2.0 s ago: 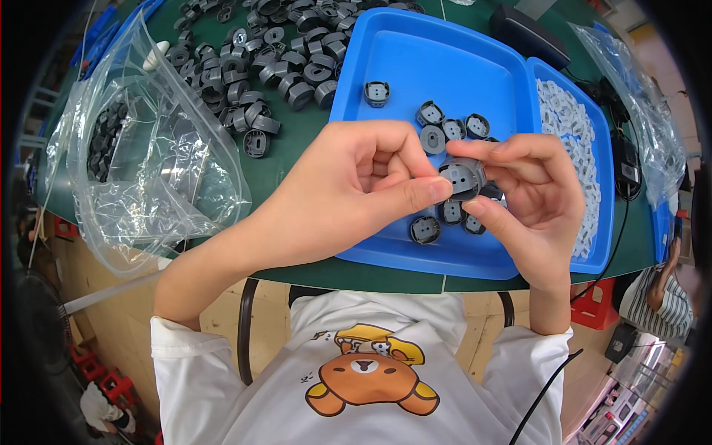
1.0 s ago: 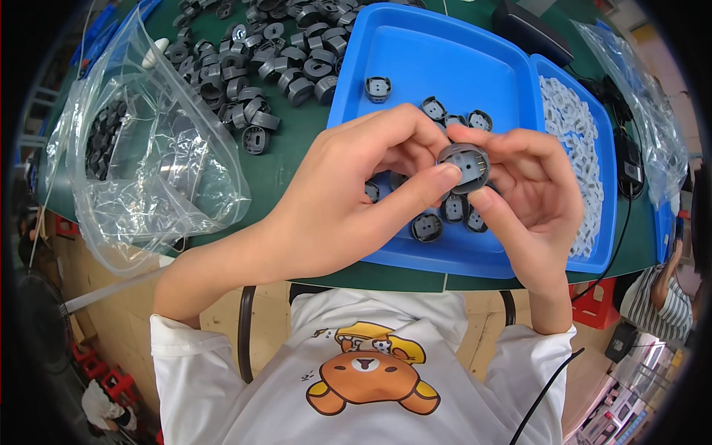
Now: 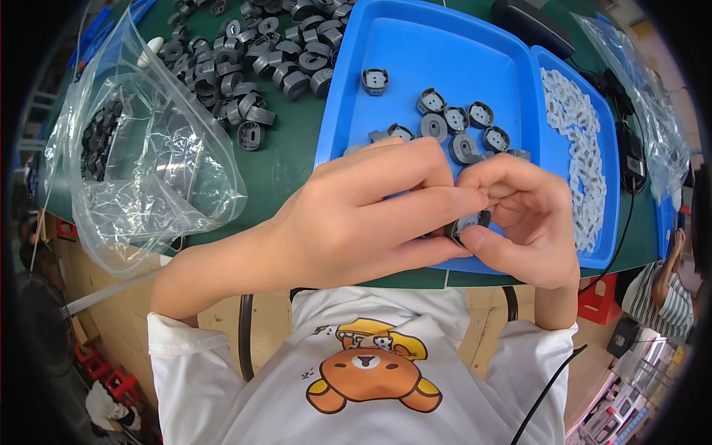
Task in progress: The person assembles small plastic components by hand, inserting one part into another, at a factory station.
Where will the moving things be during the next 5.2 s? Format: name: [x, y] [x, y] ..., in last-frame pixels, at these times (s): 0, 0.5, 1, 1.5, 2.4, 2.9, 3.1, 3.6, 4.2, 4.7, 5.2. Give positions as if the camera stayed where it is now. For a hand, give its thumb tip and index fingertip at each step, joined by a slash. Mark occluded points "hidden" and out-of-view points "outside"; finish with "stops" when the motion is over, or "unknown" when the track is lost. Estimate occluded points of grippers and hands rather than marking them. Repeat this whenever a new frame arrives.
dark gray round plastic housing: [467, 226] [462, 231] [462, 245] [458, 230] [457, 189] [466, 227] [465, 230] [486, 287] [476, 305] [436, 169] [411, 106]
small white plastic insert: [468, 224] [464, 234] [460, 243] [456, 229] hidden hidden hidden hidden hidden hidden [411, 105]
left hand: [444, 245]/[474, 200] [443, 251]/[472, 205] [438, 263]/[470, 218] [440, 248]/[464, 201] [430, 216]/[454, 159] [447, 235]/[470, 202] [442, 248]/[468, 207] [421, 323]/[486, 260] [403, 353]/[466, 277] [415, 199]/[426, 150] [336, 93]/[335, 76]
right hand: [468, 240]/[458, 192] [467, 243]/[452, 196] [475, 252]/[458, 207] [470, 241]/[448, 195] [439, 230]/[481, 146] [438, 220]/[483, 222] [439, 216]/[480, 227] [470, 283]/[550, 282] [467, 285]/[517, 267] [504, 195]/[545, 183] [492, 178]/[506, 152]

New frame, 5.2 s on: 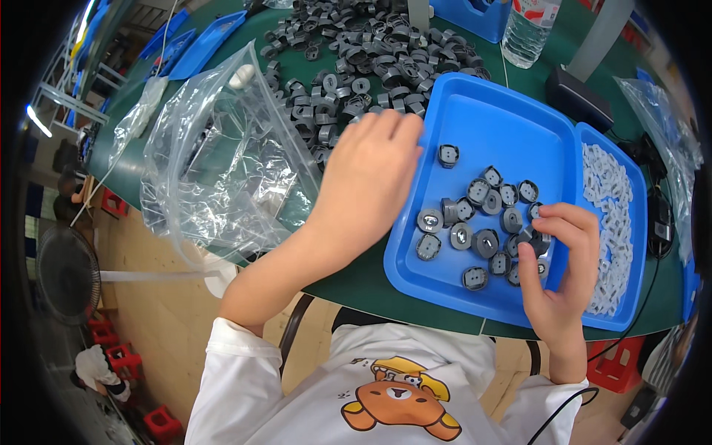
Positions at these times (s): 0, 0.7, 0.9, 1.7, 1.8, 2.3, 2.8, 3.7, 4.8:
dark gray round plastic housing: hidden hidden hidden [451, 179] [455, 180] [456, 185] [454, 191] [458, 198] [474, 205]
left hand: [417, 162]/[418, 147] [384, 159]/[387, 144] [388, 152]/[395, 139] [455, 189]/[463, 173] [459, 186]/[465, 172] [463, 187]/[468, 176] [468, 195]/[460, 182] [470, 198]/[464, 186] [468, 181]/[482, 195]
right hand: [529, 246]/[540, 226] [555, 242]/[559, 224] [587, 220]/[588, 202] [590, 230]/[591, 213] [588, 227]/[590, 200] [602, 214]/[605, 202] [608, 229]/[600, 228] [645, 243]/[638, 226] [600, 228]/[603, 212]

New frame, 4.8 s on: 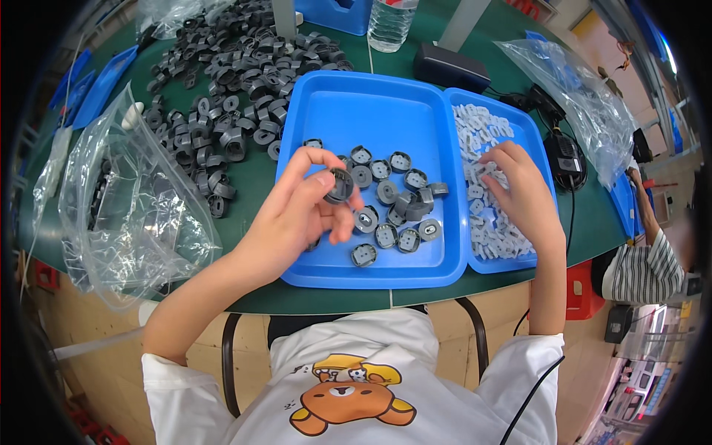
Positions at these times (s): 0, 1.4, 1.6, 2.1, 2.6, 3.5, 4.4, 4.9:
dark gray round plastic housing: [338, 186] hidden [373, 198] [384, 214] [378, 205] [376, 205] [374, 208] [374, 212]
small white plastic insert: hidden [366, 204] [357, 187] [373, 205] [349, 182] [370, 205] stops
left hand: [326, 166]/[346, 175] [344, 191]/[353, 214] [335, 178]/[343, 202] [354, 200]/[357, 215] [333, 180]/[336, 195] [358, 214]/[347, 216] [360, 211]/[363, 194] [359, 241]/[367, 190]
right hand: [492, 177]/[490, 162] [364, 232]/[372, 182] [372, 219]/[390, 165] [370, 238]/[394, 203] [372, 228]/[394, 185] [369, 220]/[389, 172] [365, 225]/[391, 187] [378, 235]/[382, 171]

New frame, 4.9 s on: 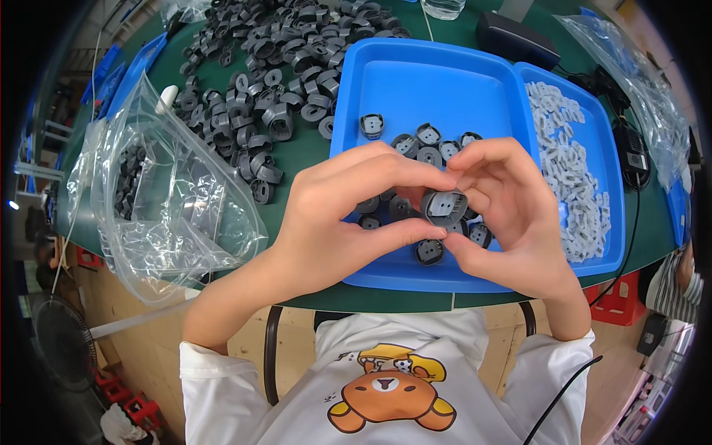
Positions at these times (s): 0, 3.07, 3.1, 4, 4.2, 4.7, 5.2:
dark gray round plastic housing: [444, 205] [428, 200] [428, 200] [434, 198] [434, 198] hidden hidden
dark gray round plastic housing: hidden hidden hidden hidden [361, 141] [399, 196] [398, 210]
left hand: [425, 238]/[438, 181] [313, 137]/[310, 115] [314, 139]/[310, 117] [310, 128]/[308, 106] [355, 143]/[375, 132] [389, 161]/[423, 181] [404, 171]/[420, 212]
right hand: [450, 236]/[458, 158] [442, 211]/[446, 196] [443, 211]/[446, 196] [559, 168]/[548, 143] [559, 163]/[555, 143] [572, 143]/[571, 123] [510, 166]/[510, 109]

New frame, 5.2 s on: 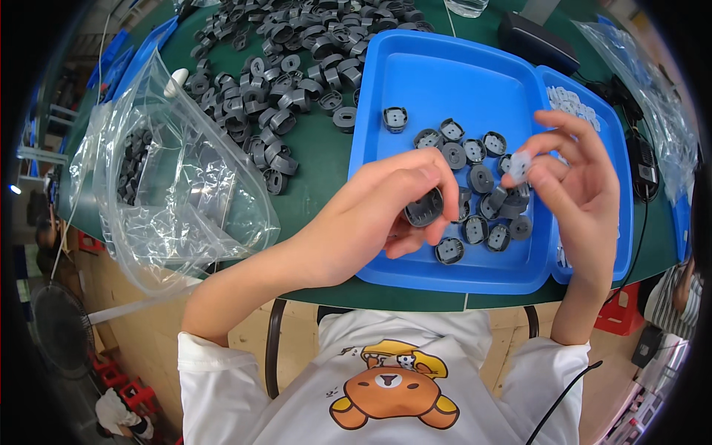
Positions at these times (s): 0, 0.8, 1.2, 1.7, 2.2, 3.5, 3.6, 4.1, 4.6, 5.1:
dark gray round plastic housing: [423, 207] [439, 217] [436, 210] [447, 213] [481, 220] [479, 197] [481, 195] [480, 192] [476, 195] [473, 205]
small white plastic insert: [518, 166] [480, 224] [480, 217] [483, 223] [478, 213] [452, 184] [432, 164] [448, 173] [466, 193] [472, 205]
left hand: [433, 168]/[444, 211] [467, 225]/[463, 222] [464, 220]/[459, 212] [467, 214]/[469, 220] [466, 205]/[472, 210] [437, 189]/[431, 195] [428, 181]/[424, 184] [432, 176]/[448, 164] [447, 200]/[446, 167] [451, 198]/[433, 133]
right hand: [535, 171]/[536, 113] [471, 244]/[516, 167] [474, 239]/[527, 161] [460, 248]/[492, 161] [482, 242]/[493, 180] [477, 230]/[486, 177] [479, 228]/[491, 175] [480, 223]/[489, 172] [477, 225]/[484, 171] [476, 235]/[478, 181]

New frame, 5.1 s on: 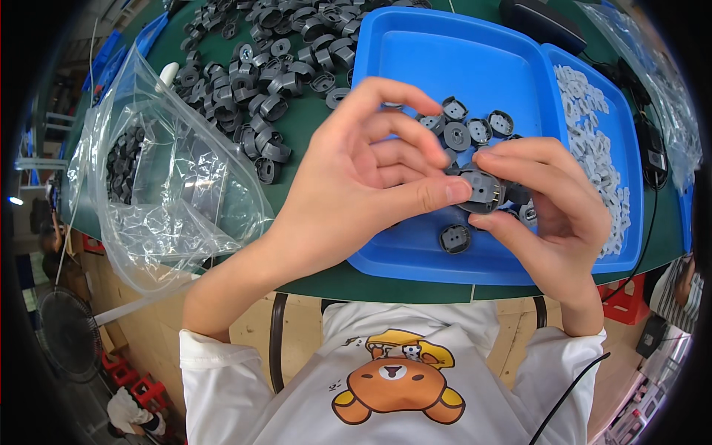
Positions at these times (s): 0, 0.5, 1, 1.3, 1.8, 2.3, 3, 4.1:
dark gray round plastic housing: [479, 190] [472, 199] [474, 191] [481, 197] [481, 198] [490, 206] [495, 223] [504, 177]
small white plastic insert: [478, 190] [473, 202] [478, 196] [483, 200] [480, 198] [488, 206] [493, 223] [502, 175]
left hand: [455, 182]/[433, 111] [453, 197]/[459, 176] [460, 205]/[484, 176] [463, 199]/[488, 179] [453, 207]/[489, 176] [461, 197]/[488, 191] [456, 218]/[497, 199] unknown
right hand: [482, 222]/[484, 163] [475, 229]/[480, 177] [478, 224]/[483, 171] [484, 222]/[491, 172] [481, 227]/[493, 174] [486, 235]/[501, 177] [494, 247]/[507, 189] [501, 209]/[520, 148]

